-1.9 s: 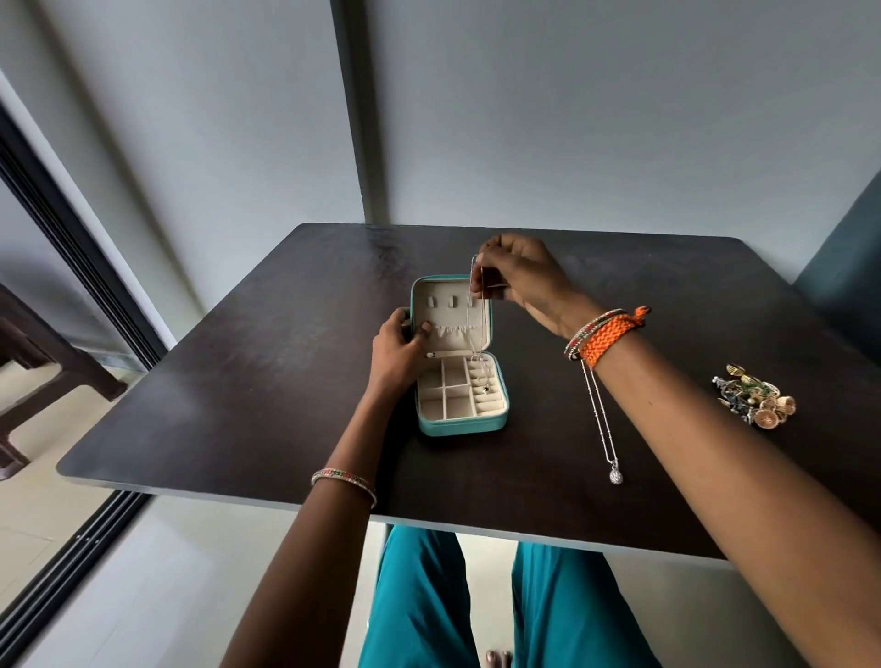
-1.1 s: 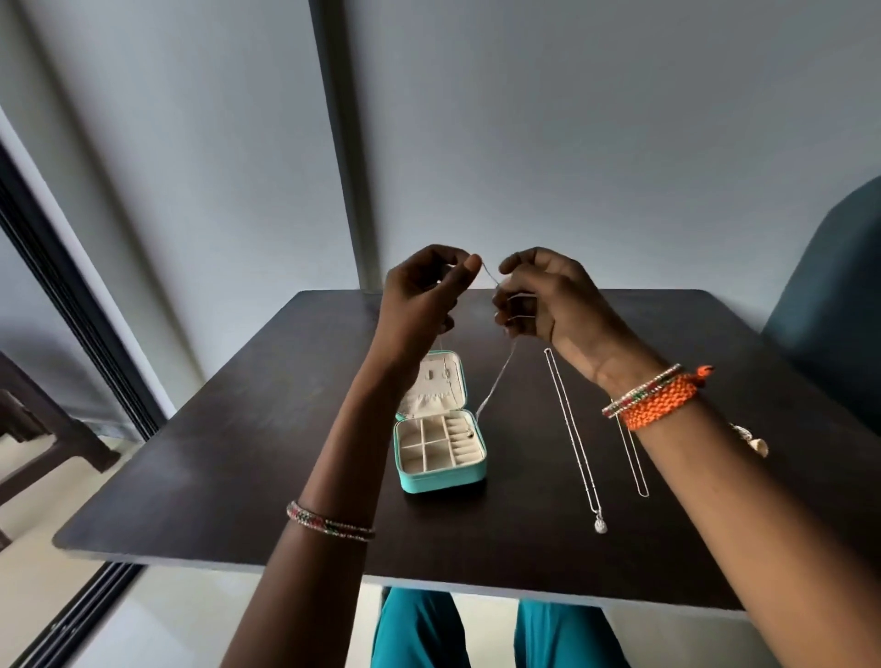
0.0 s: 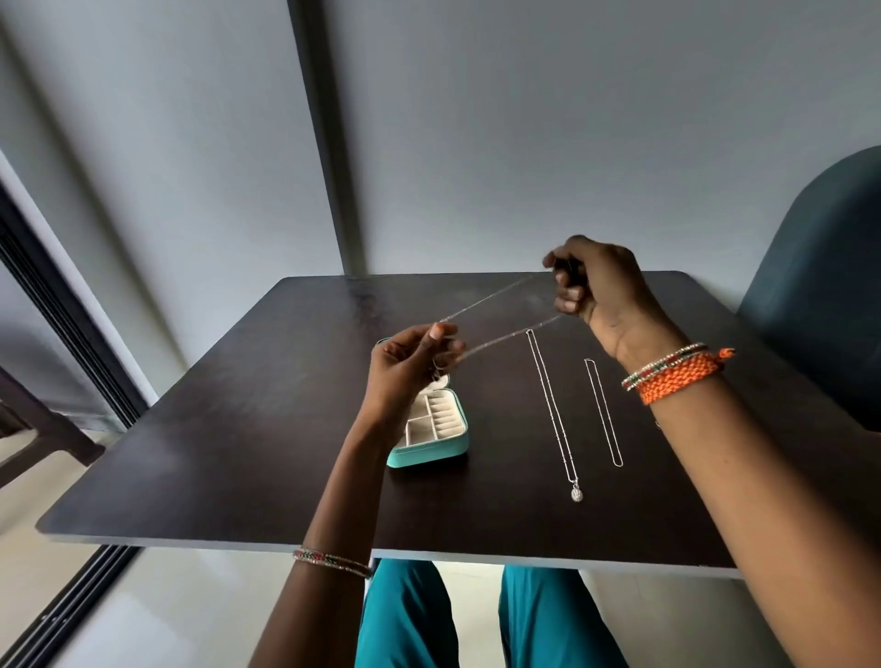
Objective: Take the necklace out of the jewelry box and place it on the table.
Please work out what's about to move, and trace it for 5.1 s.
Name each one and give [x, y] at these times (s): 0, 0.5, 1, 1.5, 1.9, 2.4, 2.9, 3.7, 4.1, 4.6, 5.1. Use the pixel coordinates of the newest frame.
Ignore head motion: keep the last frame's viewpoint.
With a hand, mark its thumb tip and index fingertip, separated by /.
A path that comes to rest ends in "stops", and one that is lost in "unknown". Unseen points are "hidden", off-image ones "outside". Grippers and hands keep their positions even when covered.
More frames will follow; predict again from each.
silver necklace with heart pendant: [498, 331] [513, 394] [486, 375] [515, 385] [514, 325] [511, 335] [507, 376] [504, 409] stops
left hand: [439, 331]/[455, 331] [498, 309]/[509, 324] [484, 291]/[493, 293] [497, 316]/[528, 330] [498, 371]/[517, 393] [488, 383]/[512, 409] [503, 432]/[526, 461] [503, 464]/[527, 486] [508, 467]/[532, 502] [508, 472]/[528, 507] [511, 474]/[528, 514]
right hand: [556, 260]/[548, 275] [479, 355]/[462, 344] [484, 297]/[475, 298] [473, 256]/[467, 260] [520, 228]/[512, 233] [529, 264]/[527, 266] [508, 310]/[511, 307] [492, 357]/[495, 351] stops

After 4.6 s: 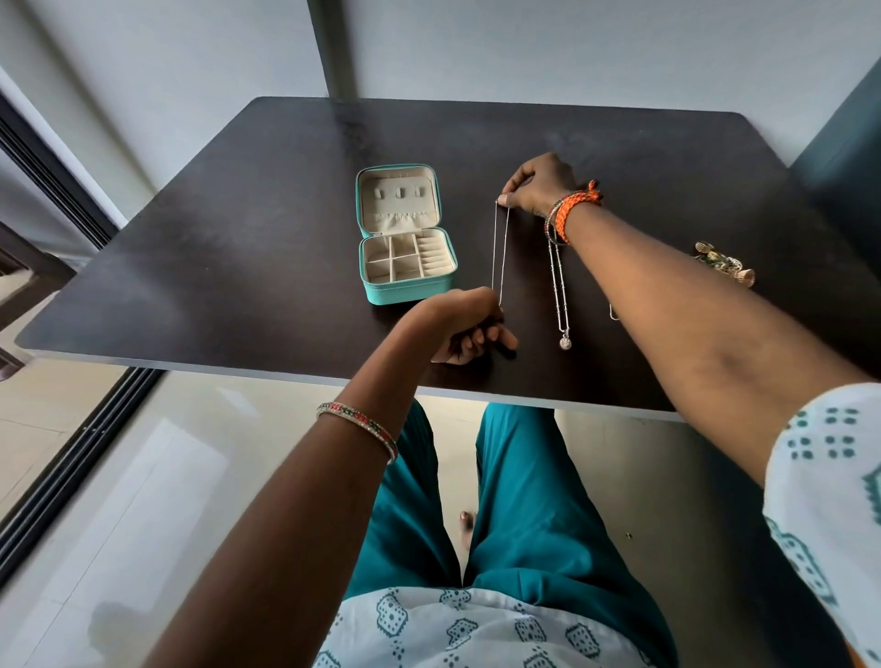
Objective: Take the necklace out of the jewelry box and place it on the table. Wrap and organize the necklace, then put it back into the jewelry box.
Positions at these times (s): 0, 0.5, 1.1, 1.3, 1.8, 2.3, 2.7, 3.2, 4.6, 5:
silver necklace with heart pendant: [500, 256] [499, 258] [514, 244] stops
plain silver chain: [613, 313] [613, 313] [613, 313] [613, 313] [613, 313] [613, 313] [614, 259] [621, 223] [578, 229] [573, 225]
teal jewelry box: [405, 240] [405, 240] [405, 240] [405, 240] [393, 232] [385, 231] stops
left hand: [497, 318]/[513, 351] [500, 320]/[511, 357] [448, 232]/[464, 255] [363, 208]/[371, 204] [360, 263]/[366, 221] [542, 170]/[567, 156] [556, 180]/[581, 176] [582, 173]/[601, 178] [528, 183]/[556, 170] [531, 180]/[546, 151]
right hand: [495, 202]/[502, 199] [495, 199]/[501, 196] [492, 130]/[496, 121] [458, 218]/[450, 211] [433, 266]/[435, 247] [619, 199]/[612, 198] [606, 211]/[602, 213] [603, 184]/[602, 191] [547, 197]/[546, 182] [575, 179]/[575, 167]

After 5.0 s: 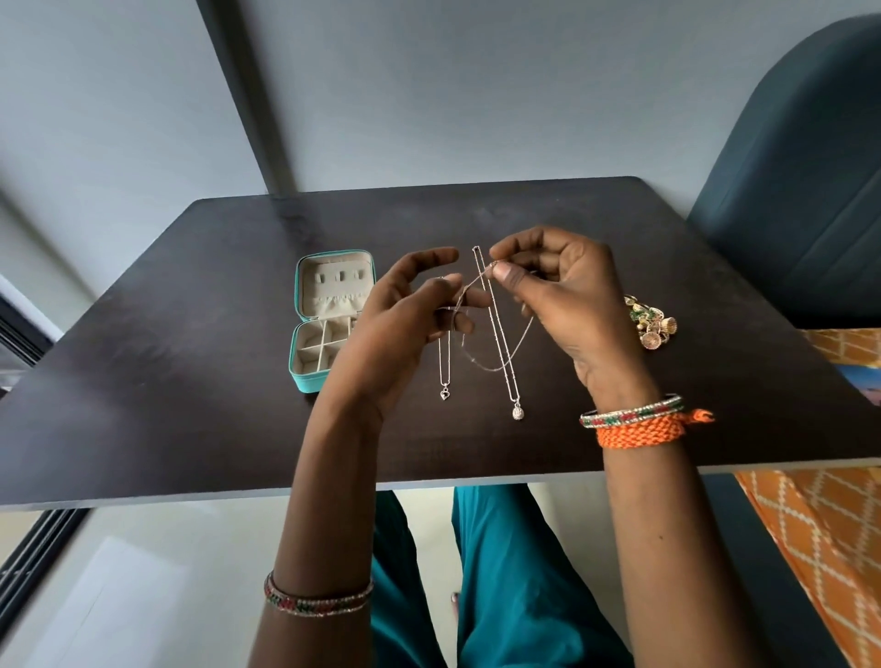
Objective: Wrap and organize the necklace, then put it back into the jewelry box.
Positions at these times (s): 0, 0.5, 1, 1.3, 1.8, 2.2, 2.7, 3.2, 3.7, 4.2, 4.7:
plain silver chain: [485, 337] [458, 338] [451, 324] [456, 303] [448, 302] [451, 307] [449, 334] [454, 335] [479, 326] [469, 306] [482, 325]
left hand: [454, 275]/[464, 248] [448, 277]/[457, 243] [435, 274]/[434, 245] [415, 277]/[431, 259] [405, 291]/[398, 264] [413, 290]/[412, 262] [397, 281]/[403, 267] [420, 270]/[426, 269] [437, 286]/[463, 272] [448, 291]/[470, 276] [447, 278]/[463, 255]
right hand: [495, 267]/[493, 259] [491, 276]/[477, 302] [475, 295]/[461, 290] [487, 304]/[499, 287] [480, 313]/[484, 285] [502, 303]/[536, 258] [477, 317]/[485, 293] [472, 340]/[461, 318] [476, 289]/[481, 281] [472, 275]/[486, 264] [497, 288]/[486, 313]

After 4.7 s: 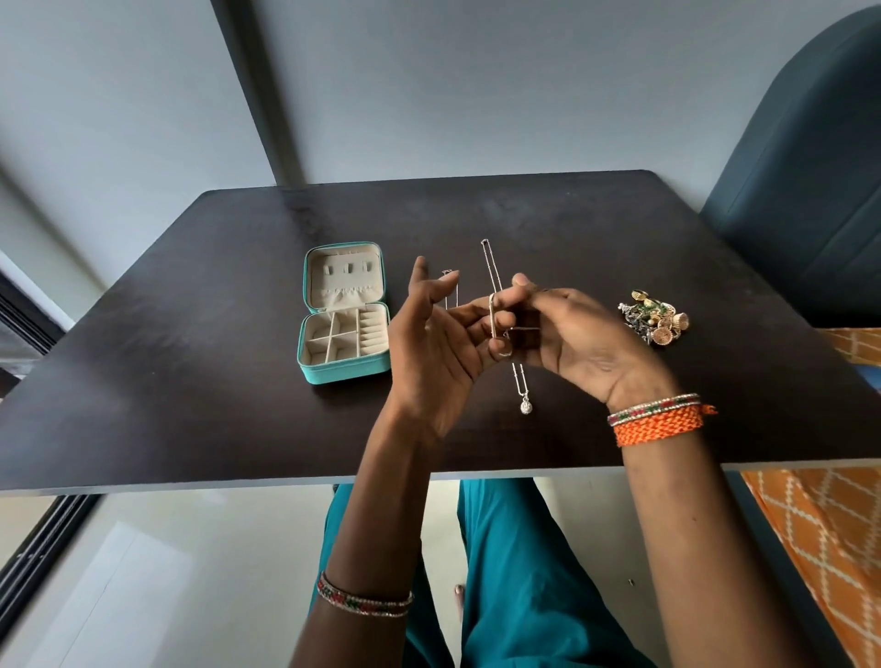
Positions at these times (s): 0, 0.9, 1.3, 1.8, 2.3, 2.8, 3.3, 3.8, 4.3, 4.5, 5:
plain silver chain: [494, 317] [427, 272] [365, 256] [366, 268] [333, 270] [321, 278] [317, 278] [313, 275] [321, 276] [318, 267] [313, 269]
teal jewelry box: [346, 315] [346, 315] [346, 315] [346, 315] [346, 315] [322, 309] [322, 309] [319, 309] [319, 306] [324, 308] [316, 308]
left hand: [458, 269]/[473, 248] [416, 282]/[407, 284] [357, 273]/[346, 280] [359, 284]/[369, 298] [281, 242]/[299, 271] [293, 248]/[315, 263] [296, 258]/[310, 262] [293, 259]/[306, 258] [319, 268]/[313, 256] [317, 273]/[314, 259] [310, 271]/[308, 255]
right hand: [507, 281]/[495, 306] [434, 262]/[430, 269] [373, 233]/[371, 242] [368, 237]/[367, 246] [326, 238]/[329, 246] [311, 262]/[312, 264] [310, 257]/[311, 260] [303, 236]/[312, 239] [306, 237]/[319, 238] [315, 238]/[321, 236] [305, 235]/[321, 240]

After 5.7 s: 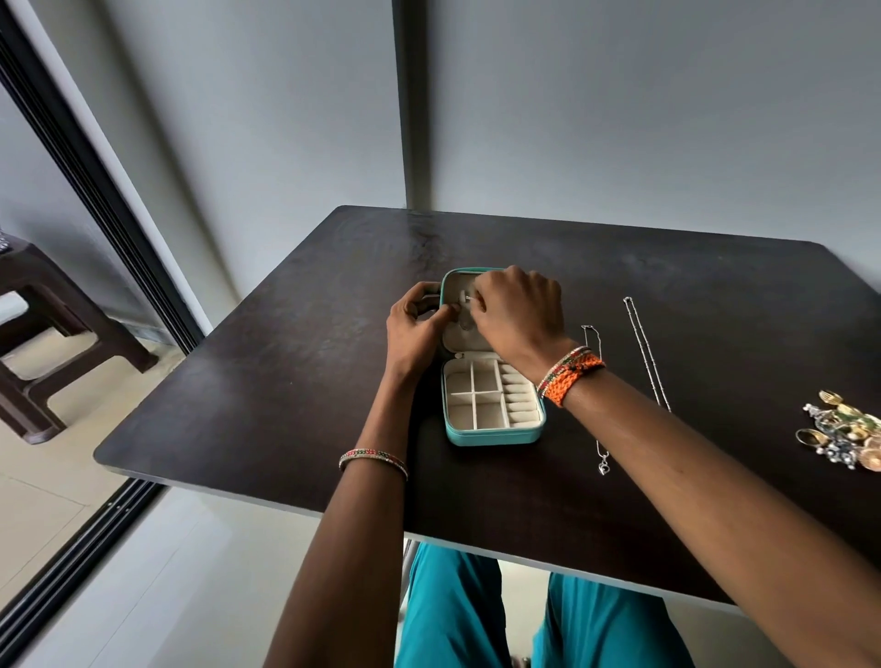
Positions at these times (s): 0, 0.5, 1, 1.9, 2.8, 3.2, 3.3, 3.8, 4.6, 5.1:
teal jewelry box: [489, 364] [489, 366] [487, 374] [482, 371] [483, 372] [492, 379] [490, 378] [486, 373] [503, 375] [503, 375]
left hand: [454, 309]/[457, 294] [458, 308]/[457, 297] [450, 308]/[456, 303] [449, 308]/[457, 302] [446, 294]/[455, 307] [443, 285]/[459, 304] [444, 285]/[457, 304] [442, 287]/[458, 308] [461, 292]/[446, 269] [565, 293]/[595, 277]
right hand: [477, 294]/[483, 300] [462, 331]/[478, 350] [463, 345]/[479, 363] [461, 349]/[463, 355] [471, 352]/[460, 347] [486, 336]/[463, 329] [484, 335]/[460, 329] [475, 358]/[462, 348] [586, 314]/[565, 310] [597, 319]/[590, 317]

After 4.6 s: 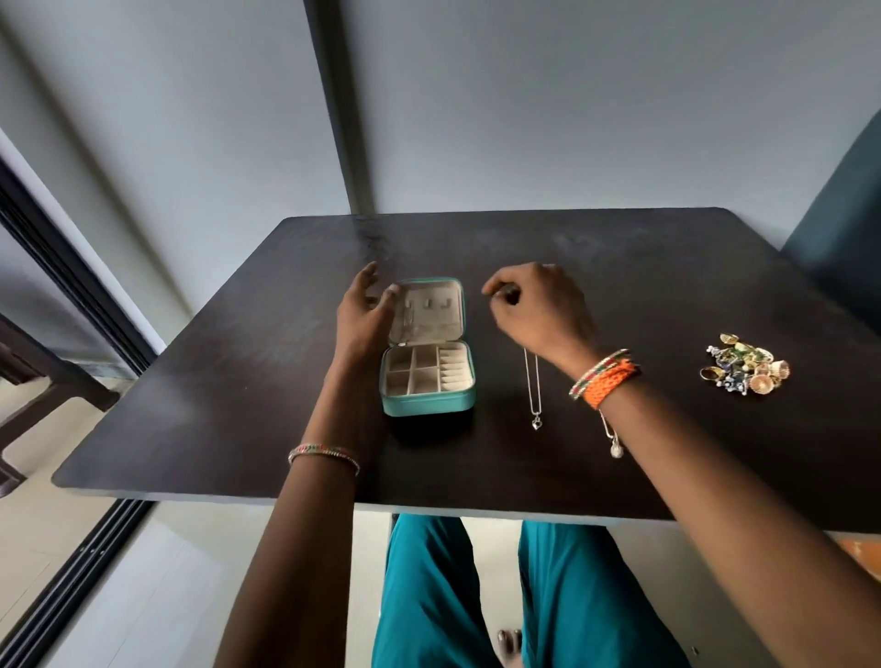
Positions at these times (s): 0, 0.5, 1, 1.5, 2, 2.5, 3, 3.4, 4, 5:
silver necklace with heart pendant: [533, 379] [533, 379] [538, 351] [578, 329] [630, 298] [610, 378] [645, 396] [633, 404] [646, 330] [642, 362]
left hand: [398, 284]/[383, 265] [491, 274]/[517, 257] [490, 289]/[517, 272] [528, 255]/[548, 251] [526, 245]/[557, 245] [503, 259]/[507, 226] [554, 281]/[539, 247] [557, 280]/[531, 243] [485, 249]/[459, 206] [527, 277]/[498, 239]
right hand: [506, 289]/[489, 288] [527, 295]/[522, 294] [530, 288]/[527, 292] [548, 243]/[546, 252] [605, 172]/[593, 183] [565, 317]/[564, 322] [558, 301]/[551, 289] [573, 281]/[556, 287] [606, 324]/[595, 342] [585, 306]/[567, 309]

